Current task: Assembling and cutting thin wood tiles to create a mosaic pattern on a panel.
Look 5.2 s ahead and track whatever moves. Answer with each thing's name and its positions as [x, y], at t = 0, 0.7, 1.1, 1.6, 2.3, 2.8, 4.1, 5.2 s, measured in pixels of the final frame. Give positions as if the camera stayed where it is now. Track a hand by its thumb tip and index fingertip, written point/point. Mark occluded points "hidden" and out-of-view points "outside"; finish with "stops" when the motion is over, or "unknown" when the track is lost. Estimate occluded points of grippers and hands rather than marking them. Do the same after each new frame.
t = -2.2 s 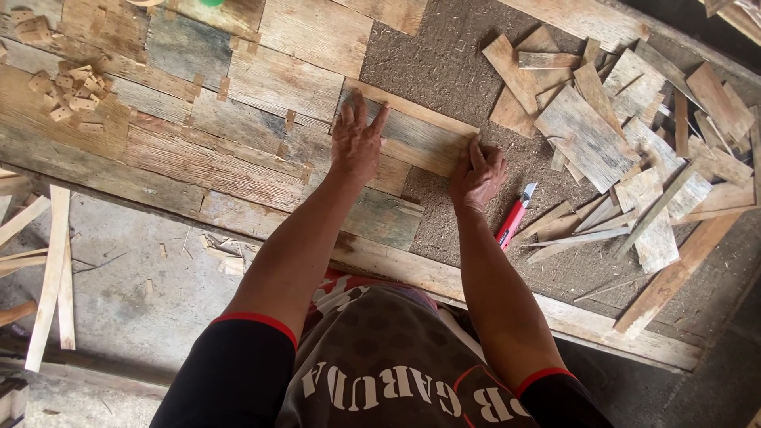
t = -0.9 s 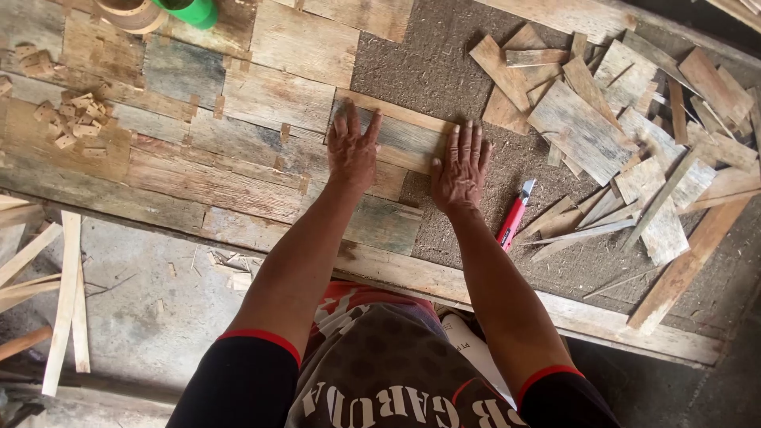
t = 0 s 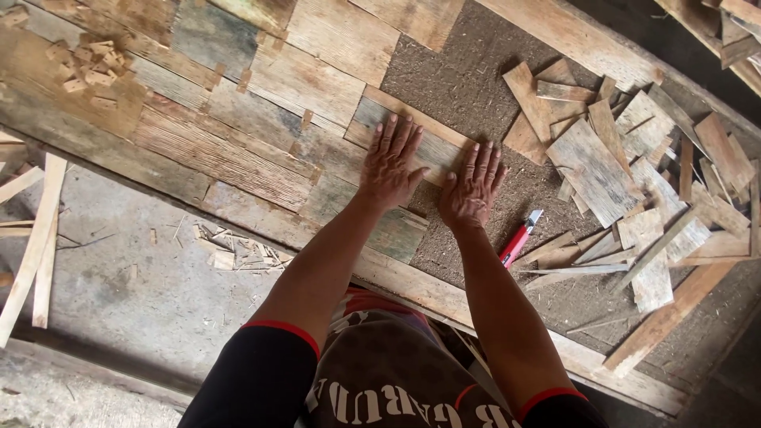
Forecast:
small piece of brown paper tape: hidden hidden hidden hidden hidden [79, 39] [194, 125] [268, 135]
left hand: [427, 166]/[417, 124] [290, 310]/[257, 271] [266, 293]/[235, 265] [193, 195]/[183, 188] [103, 31]/[108, 24] [70, 37]/[79, 39] [190, 108]/[193, 115] outside
right hand: [453, 169]/[480, 143] [491, 203]/[528, 187] [493, 257]/[537, 249] [472, 280]/[496, 269] [382, 238]/[387, 230] [307, 177]/[308, 168] [192, 120]/[196, 128] [271, 136]/[271, 138]

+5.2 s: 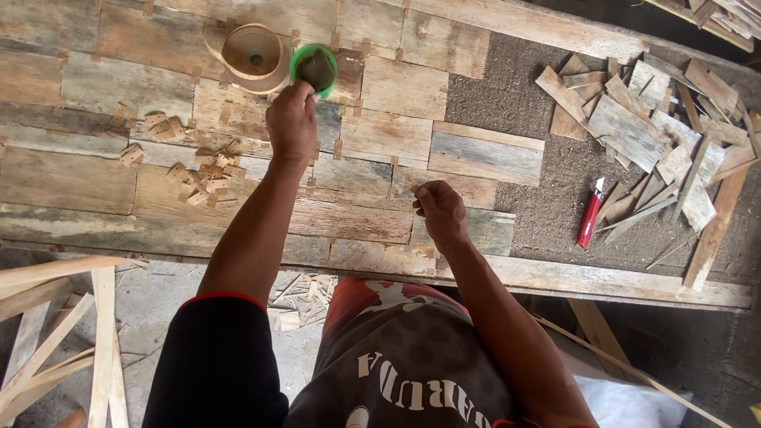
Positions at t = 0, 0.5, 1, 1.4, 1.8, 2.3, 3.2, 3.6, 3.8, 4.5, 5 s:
green plastic cup with sponge: [314, 69] [319, 110] [328, 127] stops
small piece of brown paper tape: [415, 190] [384, 162] [346, 146] [331, 144] [323, 134] [322, 130] [336, 129] [325, 128] [324, 132] [326, 133] [338, 142]
left hand: [313, 90]/[309, 93] [318, 134]/[311, 131] [337, 145]/[335, 146] [326, 145]/[324, 138] [318, 132]/[309, 119] [310, 128]/[303, 118] [327, 127]/[298, 146] [302, 127]/[285, 126] [317, 128]/[299, 113] [312, 128]/[300, 115] [331, 145]/[308, 134]
right hand: [419, 190]/[417, 192] [391, 165]/[387, 162] [353, 149]/[354, 144] [340, 143]/[335, 140] [330, 137]/[332, 135] [338, 127]/[339, 115] [347, 129]/[355, 116] [339, 123]/[347, 105] [335, 122]/[340, 106] [327, 126]/[342, 118] [351, 133]/[351, 132]

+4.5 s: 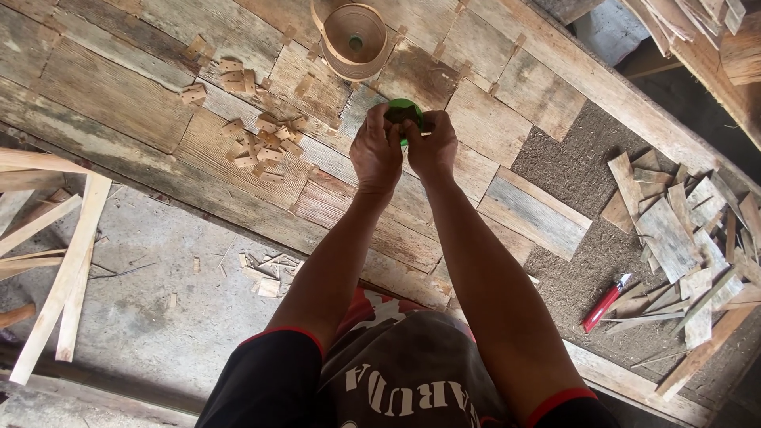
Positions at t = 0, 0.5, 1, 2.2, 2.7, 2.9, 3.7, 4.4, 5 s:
small piece of brown paper tape: [402, 131] [414, 147] [481, 187] [511, 175] [509, 174] [510, 174] [510, 172] stops
left hand: [392, 122]/[385, 105] [407, 147]/[388, 129] [479, 196]/[470, 180] [492, 194]/[504, 180] [491, 197]/[502, 178] [496, 194]/[508, 176] [491, 191]/[509, 166] [485, 189]/[511, 165] [484, 192]/[511, 165]
right hand: [405, 123]/[421, 120] [429, 143]/[428, 140] [493, 186]/[494, 187] [513, 172]/[515, 171] [513, 170]/[516, 171] [513, 169]/[514, 170] [511, 168]/[510, 170] [510, 168]/[509, 167] [516, 163]/[525, 164]

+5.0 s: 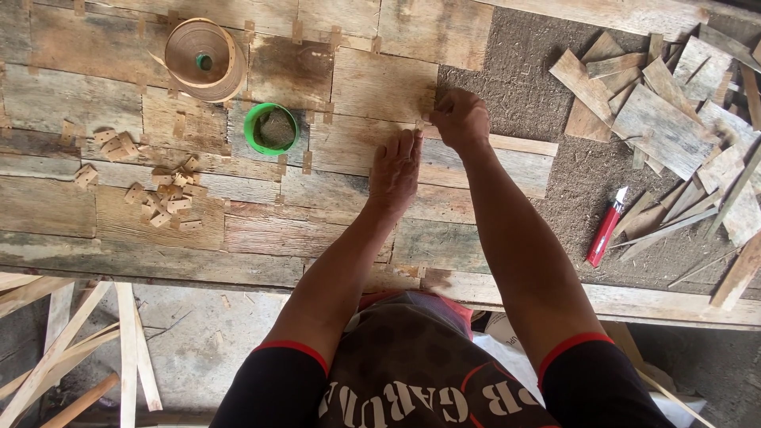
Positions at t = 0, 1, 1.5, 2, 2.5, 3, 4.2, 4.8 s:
left hand: [401, 162]/[414, 124] [400, 165]/[415, 122] [407, 160]/[412, 136] [404, 163]/[414, 132] [402, 163]/[414, 136] [404, 161]/[410, 139] [331, 217]/[326, 207] [172, 146]/[169, 135]
right hand: [428, 116]/[438, 114] [415, 127]/[442, 105] [415, 121]/[442, 108] [417, 137]/[442, 107] [438, 134]/[442, 102] [420, 143]/[428, 110] [437, 232]/[453, 202] [416, 249]/[419, 230]

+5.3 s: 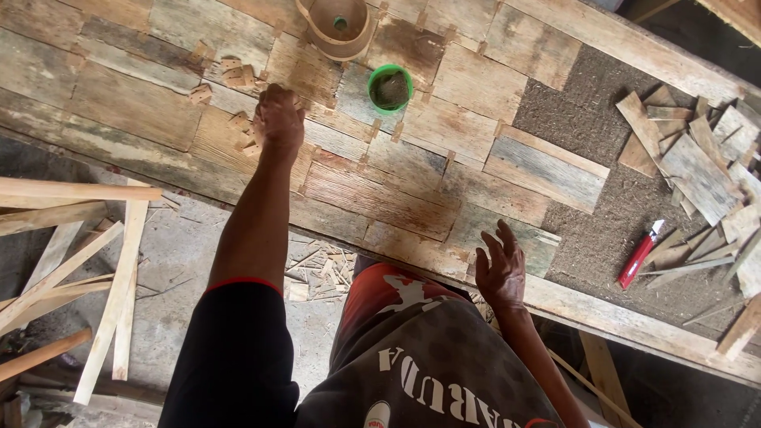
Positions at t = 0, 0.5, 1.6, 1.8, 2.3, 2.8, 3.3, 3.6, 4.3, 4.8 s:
small piece of brown paper tape: hidden hidden [335, 110] [350, 141] [393, 181] [401, 158] [409, 134] [403, 115] [395, 106] [397, 108]
left hand: [304, 113]/[295, 104] [285, 104]/[288, 105] [324, 104]/[328, 106] [344, 134]/[346, 138] [394, 187]/[389, 165] [397, 159]/[392, 159] [403, 129]/[400, 117] [385, 115]/[378, 96] [396, 102]/[361, 113] [394, 100]/[362, 115]
right hand: [479, 250]/[484, 234] [483, 251]/[489, 235] [467, 230]/[468, 218] [435, 210]/[434, 196] [403, 181]/[398, 176] [408, 163]/[403, 158] [419, 137]/[418, 128] [416, 116]/[424, 110] [406, 110]/[421, 95] [408, 110]/[424, 99]

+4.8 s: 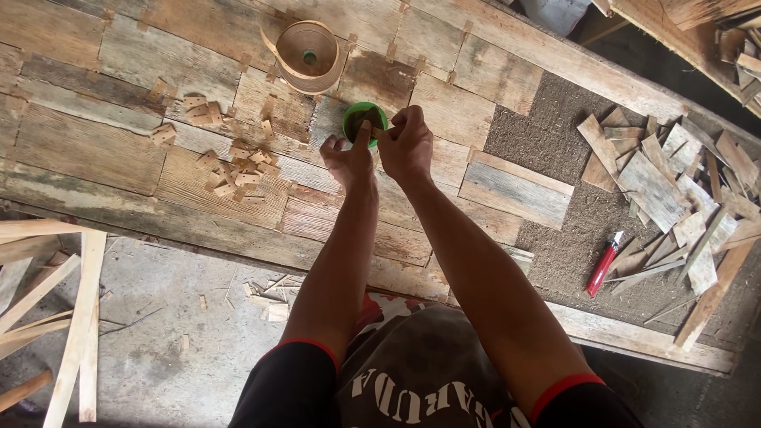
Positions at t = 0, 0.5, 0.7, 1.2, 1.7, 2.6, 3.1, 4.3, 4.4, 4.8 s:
small piece of brown paper tape: [371, 130] [366, 129] [368, 131] [366, 135] [368, 135] [480, 182] [474, 190] [470, 186] stops
left hand: [368, 122]/[335, 136] [360, 127]/[338, 110] [364, 129]/[348, 112] [359, 131]/[348, 115] [359, 133]/[348, 116] [445, 210]/[451, 209] [455, 219]/[464, 203] [454, 222]/[470, 197] stops
right hand: [382, 132]/[397, 123] [384, 126]/[395, 115] [383, 130]/[392, 116] [385, 130]/[397, 118] [379, 127]/[386, 129] [487, 172]/[491, 174] [479, 183]/[481, 184] [474, 177]/[476, 180] stops

